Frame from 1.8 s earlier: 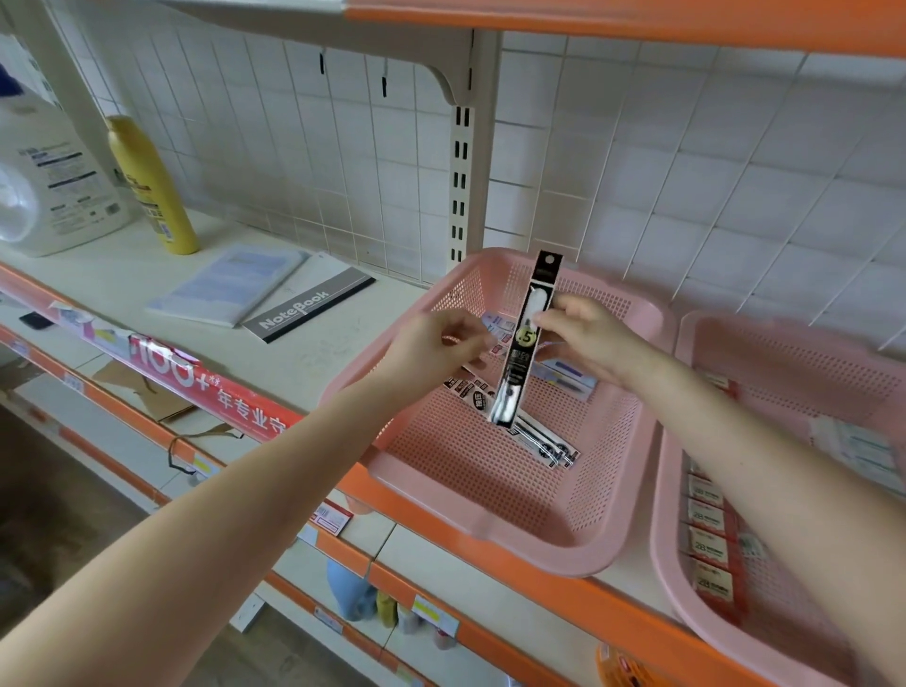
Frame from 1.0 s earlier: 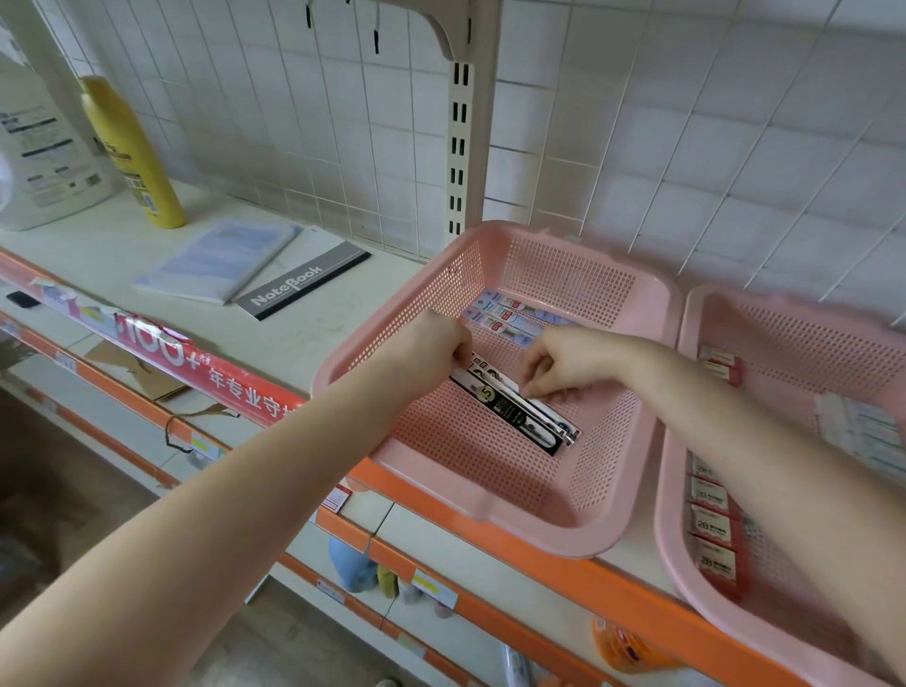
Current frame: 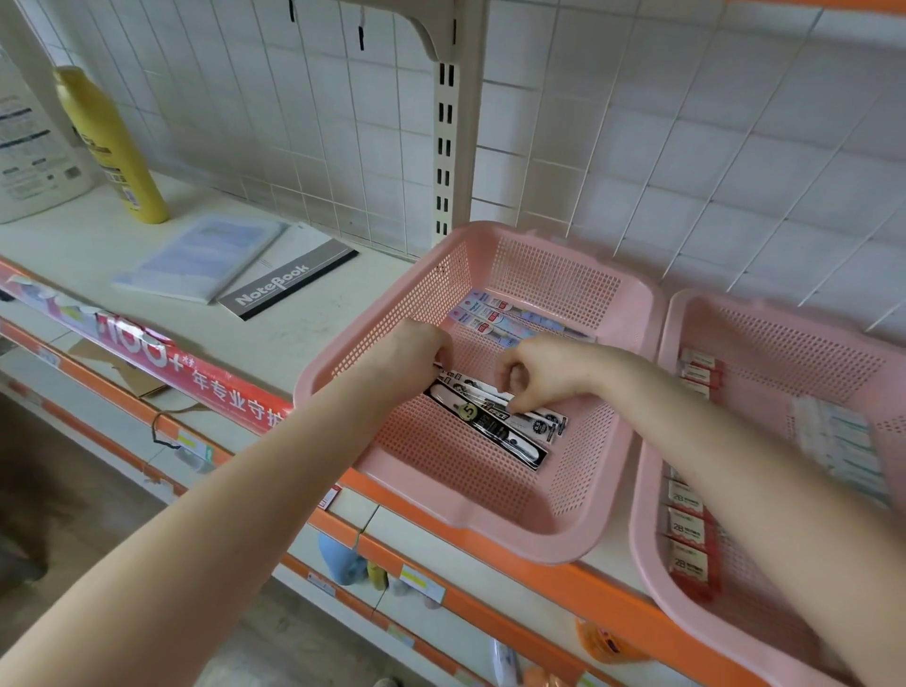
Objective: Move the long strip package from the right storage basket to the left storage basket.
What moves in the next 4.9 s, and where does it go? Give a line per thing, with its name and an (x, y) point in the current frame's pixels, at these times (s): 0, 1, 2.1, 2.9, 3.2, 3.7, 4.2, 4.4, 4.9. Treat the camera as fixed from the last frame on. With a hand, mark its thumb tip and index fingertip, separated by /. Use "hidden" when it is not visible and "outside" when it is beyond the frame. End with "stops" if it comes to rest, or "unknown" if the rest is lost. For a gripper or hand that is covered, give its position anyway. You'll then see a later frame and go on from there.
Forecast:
left hand: (430, 361)/(447, 366) outside outside outside outside outside outside outside outside
right hand: (508, 409)/(499, 393) outside outside outside outside outside outside outside outside

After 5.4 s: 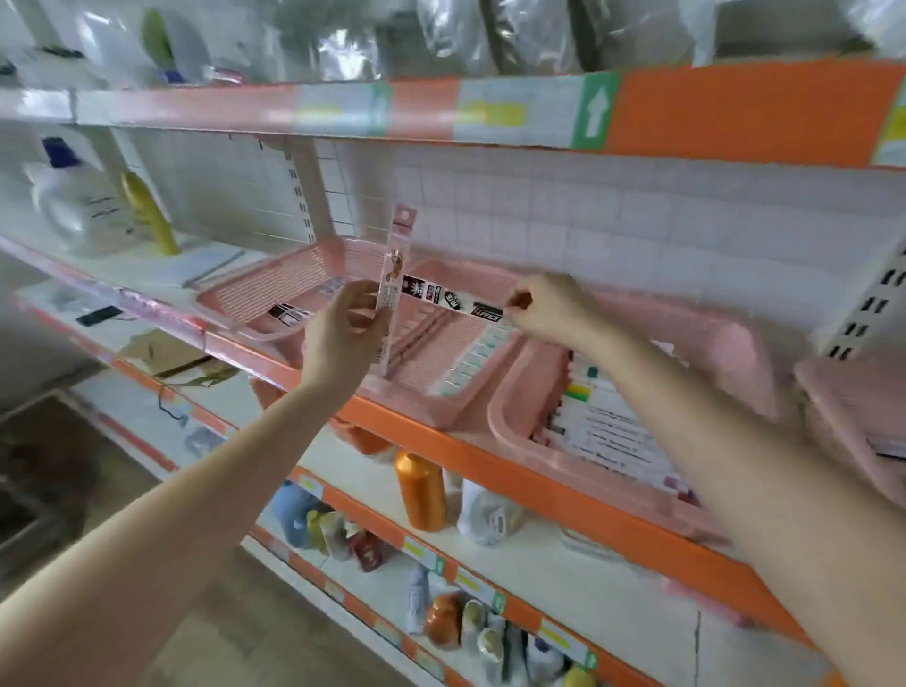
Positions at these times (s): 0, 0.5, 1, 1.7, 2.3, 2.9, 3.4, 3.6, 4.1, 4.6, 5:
pink cartoon strip package: (391, 288) (109, 279) (168, 236) (243, 242) (269, 250) (260, 251) (297, 275) (306, 270) (314, 295) stops
white and black strip package: (453, 299) (182, 275) (234, 254) (219, 294) (211, 285) stops
left hand: (386, 307)/(380, 288) (124, 300)/(118, 279) (188, 252)/(175, 237) (256, 258)/(253, 241) (283, 265)/(277, 246) (275, 254)/(272, 248) (272, 257)/(269, 245) (273, 268)/(280, 246) (290, 325)/(312, 304) stops
right hand: (512, 308)/(504, 311) (289, 292)/(292, 302) (308, 284)/(308, 285) (288, 341)/(291, 340) (291, 281)/(292, 278) (283, 279)/(289, 269) (318, 290)/(321, 285) (325, 286)/(331, 287) (333, 306)/(338, 303) (329, 307)/(324, 299) (346, 301)/(333, 289)

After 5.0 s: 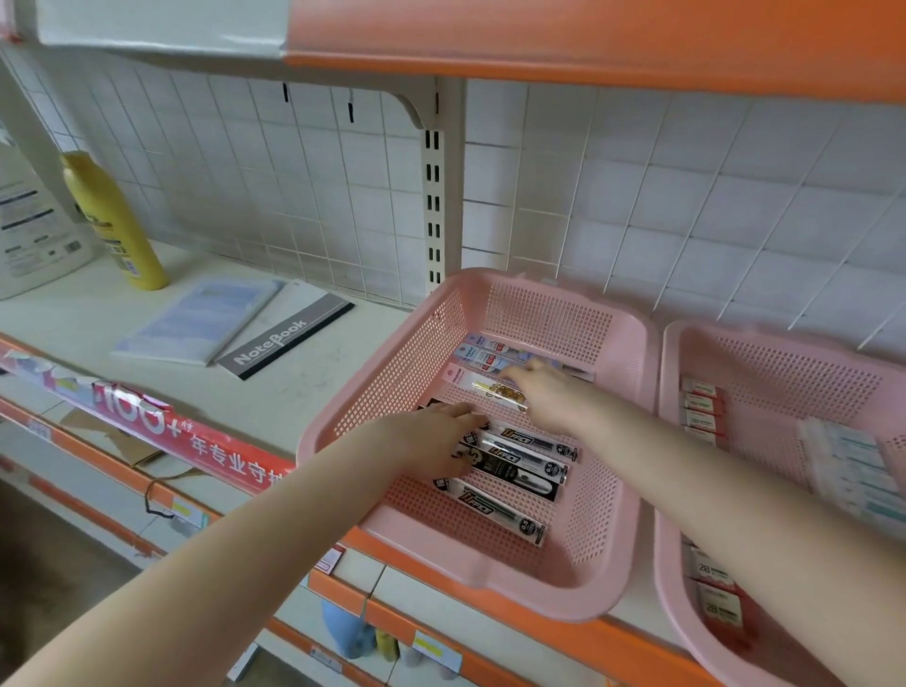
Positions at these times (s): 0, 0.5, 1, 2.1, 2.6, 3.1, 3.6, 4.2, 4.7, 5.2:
black strip package with a green 5: (498, 467) (498, 467) (498, 467) (497, 481) (495, 477) (473, 466) hidden hidden hidden hidden
white and black strip package: (517, 436) (517, 436) (517, 436) (520, 453) (512, 462) (496, 448) hidden hidden hidden hidden
left hand: (473, 460)/(492, 405) (475, 458)/(491, 405) (478, 445)/(498, 392) (471, 484)/(473, 449) (470, 464)/(467, 438) (468, 408)/(465, 404) (816, 440)/(838, 427) outside outside outside
right hand: (544, 397)/(500, 368) (557, 404)/(503, 361) (510, 386)/(535, 352) (476, 449)/(478, 424) (474, 453)/(476, 430) (523, 348)/(515, 347) outside unknown

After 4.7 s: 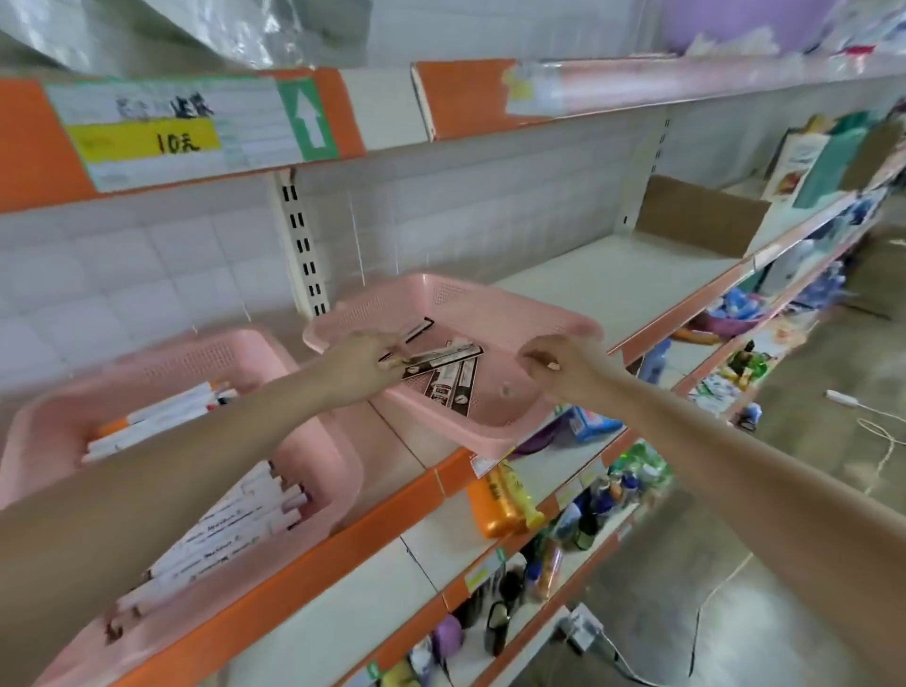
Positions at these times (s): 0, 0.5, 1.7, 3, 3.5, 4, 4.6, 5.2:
black strip package with a green 5: (442, 360) (442, 360) (433, 308) (426, 271) (89, 402) hidden hidden hidden
black strip package with a green 5: (464, 385) (464, 385) (456, 385) (425, 331) (178, 445) hidden outside outside
left hand: (405, 367)/(409, 358) (423, 360)/(430, 349) (407, 329)/(407, 327) (394, 296)/(394, 290) (45, 464)/(32, 462) unknown
right hand: (529, 366)/(524, 370) (501, 361)/(483, 357) (461, 362)/(451, 352) (443, 304)/(432, 309) (236, 394)/(227, 402) outside outside outside

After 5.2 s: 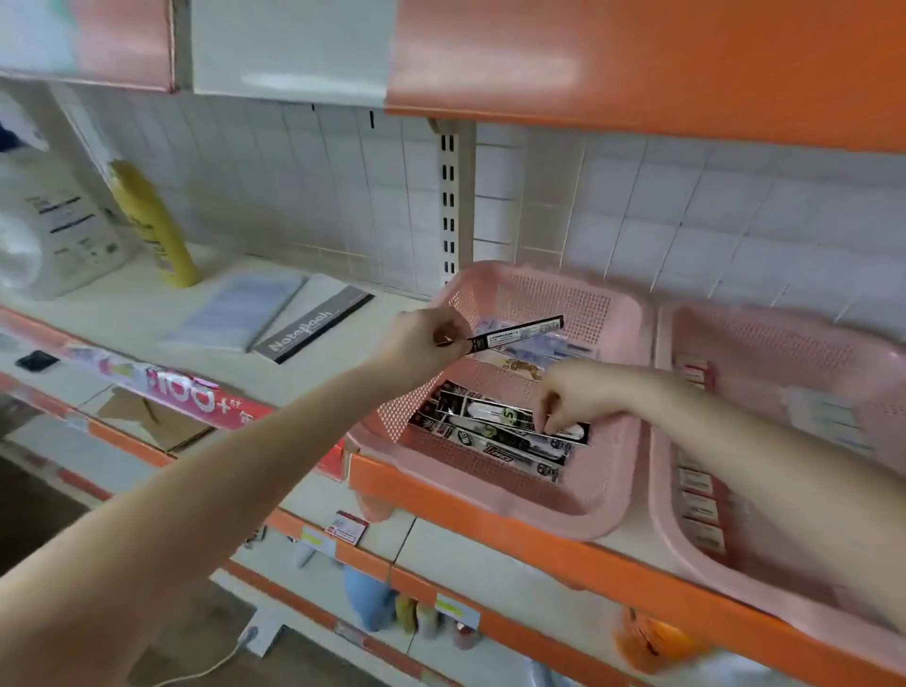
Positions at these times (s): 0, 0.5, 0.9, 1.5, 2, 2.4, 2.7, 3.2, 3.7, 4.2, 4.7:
black strip package with a green 5: (498, 337) (465, 327) (457, 325) (455, 319) (477, 333) (495, 348) (487, 351) (506, 382) (498, 388) (505, 388) (504, 393)
black strip package with a green 5: (512, 419) (508, 391) (501, 403) (505, 412) stops
left hand: (462, 342)/(468, 340) (463, 338)/(467, 337) (461, 340)/(464, 338) (461, 338)/(462, 336) (458, 347)/(461, 344) (479, 365)/(476, 351) (467, 354)/(471, 341) (459, 390)/(479, 377) (464, 417)/(475, 406) (463, 420)/(476, 407) (467, 426)/(475, 421)
right hand: (544, 428)/(534, 427) (547, 396)/(528, 387) (527, 404)/(524, 396) (525, 376)/(514, 368) (549, 301)/(535, 319) (551, 339)/(539, 330) (543, 340)/(532, 332) (545, 384)/(536, 379) (543, 389)/(532, 386) (554, 392)/(537, 396) (551, 400)/(533, 405)

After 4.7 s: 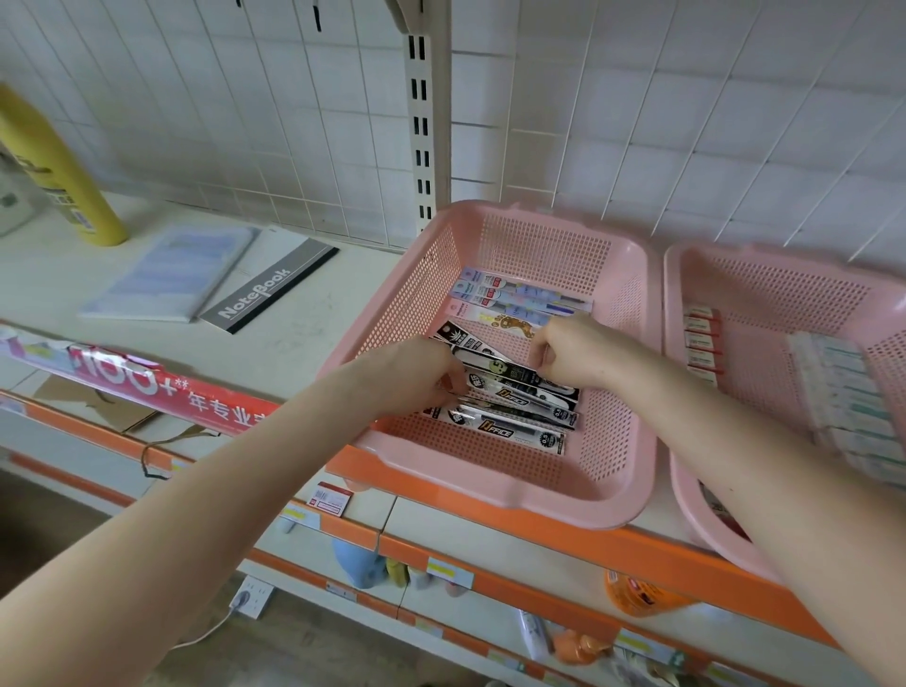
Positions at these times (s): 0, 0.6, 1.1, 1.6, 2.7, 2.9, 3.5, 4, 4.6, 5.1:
black strip package with a green 5: (503, 405) (502, 365) (500, 342) (497, 370) (488, 372) (488, 372) (502, 374) (502, 381) stops
white and black strip package: (504, 392) (504, 392) (504, 392) (504, 392) (504, 392) (504, 392) (504, 392) (504, 392) (500, 410) (492, 407)
black strip package with a green 5: (503, 361) (525, 338) (517, 348) (509, 359) (501, 365) stops
black strip package with a green 5: (507, 380) (507, 380) (507, 380) (507, 380) (487, 415) (483, 414) (504, 332) (500, 358) (495, 357) (506, 357)
left hand: (457, 397)/(464, 390) (454, 345)/(454, 344) (464, 322)/(467, 316) (455, 369)/(464, 359) (451, 371)/(461, 368) (453, 372)/(462, 371) (452, 388)/(454, 373) (450, 391)/(456, 380) (467, 424)/(464, 403) (460, 363)/(476, 338)
right hand: (548, 362)/(528, 368) (582, 335)/(554, 332) (556, 365)/(537, 371) (537, 363)/(519, 357) (512, 426)/(508, 410) (509, 414)/(514, 409) (576, 328)/(559, 315) (524, 375)/(525, 369) (508, 389)/(503, 380) (546, 366)/(529, 353)

